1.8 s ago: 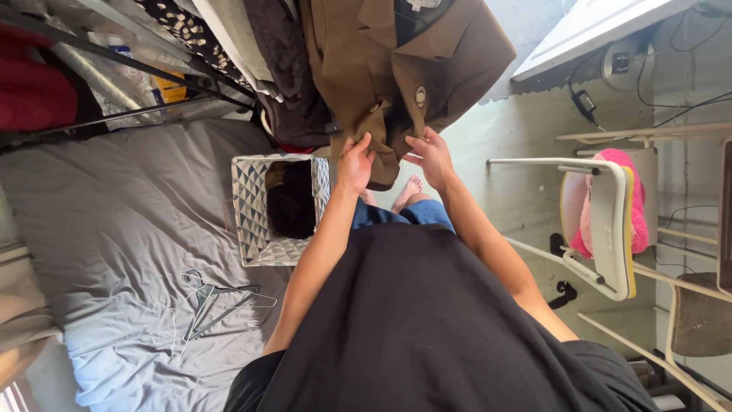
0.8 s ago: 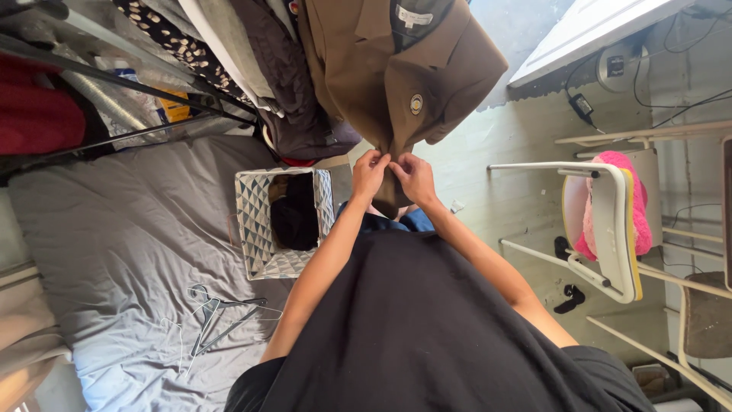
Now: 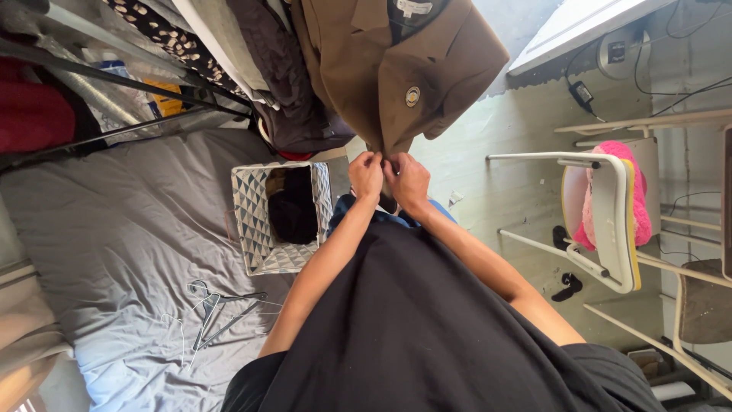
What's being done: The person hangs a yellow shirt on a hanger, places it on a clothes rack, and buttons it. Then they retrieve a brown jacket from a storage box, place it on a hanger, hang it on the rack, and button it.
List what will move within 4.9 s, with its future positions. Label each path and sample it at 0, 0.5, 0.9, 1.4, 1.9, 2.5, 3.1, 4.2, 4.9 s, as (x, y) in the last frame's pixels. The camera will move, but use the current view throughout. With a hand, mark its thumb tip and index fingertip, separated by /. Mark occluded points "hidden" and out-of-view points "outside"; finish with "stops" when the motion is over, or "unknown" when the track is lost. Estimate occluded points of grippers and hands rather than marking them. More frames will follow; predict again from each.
left hand: (378, 151)/(379, 153) (395, 152)/(394, 156) (394, 148)/(393, 149) (392, 148)/(393, 151) (372, 163)/(371, 166) (369, 172)/(363, 170) (380, 179)/(375, 173) (384, 131)/(383, 124) (390, 131)/(394, 127)
right hand: (386, 163)/(393, 163) (404, 164)/(404, 168) (405, 160)/(407, 159) (404, 150)/(403, 145) (435, 125)/(434, 132) (410, 136)/(405, 143) (385, 146)/(392, 153) (396, 137)/(404, 140) (395, 135)/(402, 140)

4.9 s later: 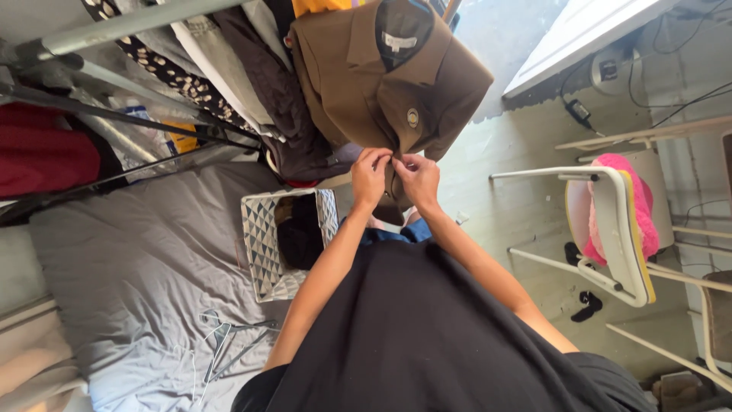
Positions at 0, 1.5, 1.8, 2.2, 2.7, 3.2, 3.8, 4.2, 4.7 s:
left hand: (387, 155)/(391, 152) (382, 142)/(383, 139) (381, 141)/(382, 137) (382, 139)/(380, 132) (389, 124)/(386, 121) (389, 92)/(387, 89) (393, 142)/(385, 135) (385, 143)/(360, 142) (346, 159)/(344, 154)
right hand: (393, 159)/(399, 163) (387, 153)/(393, 151) (389, 150)/(394, 151) (389, 146)/(389, 145) (398, 132)/(401, 131) (391, 153)/(396, 157) (425, 121)/(426, 129) (431, 139)/(433, 144) (407, 182)/(422, 176)

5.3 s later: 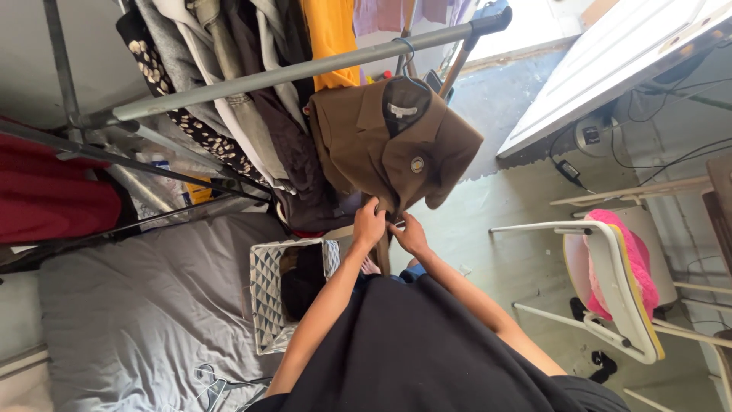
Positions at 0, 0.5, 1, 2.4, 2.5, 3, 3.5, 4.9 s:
left hand: (384, 210)/(379, 198) (365, 197)/(359, 185) (357, 193)/(355, 187) (401, 209)/(396, 213) (401, 208)/(395, 213) (400, 207)/(394, 213) (399, 210)/(392, 216) (389, 211)/(385, 214)
right hand: (384, 224)/(393, 219) (399, 217)/(397, 212) (405, 220)/(406, 215) (399, 205)/(410, 205) (399, 205)/(409, 205) (400, 205)/(407, 202) (403, 210)/(406, 208) (388, 219)/(394, 218)

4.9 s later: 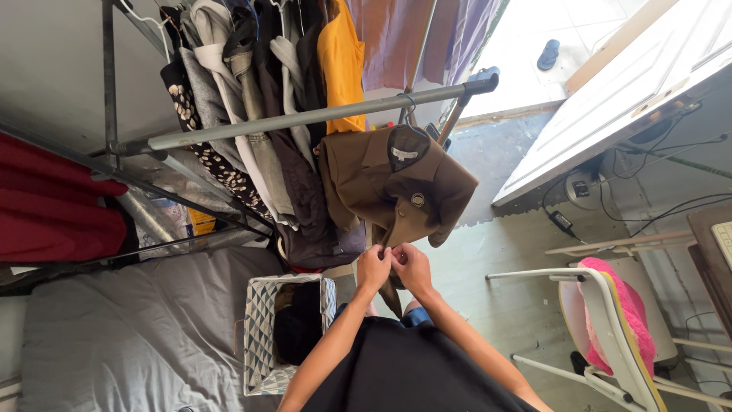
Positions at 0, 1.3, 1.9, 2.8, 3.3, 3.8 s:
left hand: (389, 249)/(385, 252) (390, 246)/(385, 247) (382, 248)/(378, 253) (387, 251)/(382, 253) (383, 271)/(380, 262) (363, 273)/(371, 267)
right hand: (388, 256)/(393, 256) (389, 256)/(394, 253) (386, 258)/(391, 258) (394, 257)/(395, 259) (397, 265)/(393, 267) (413, 259)/(409, 260)

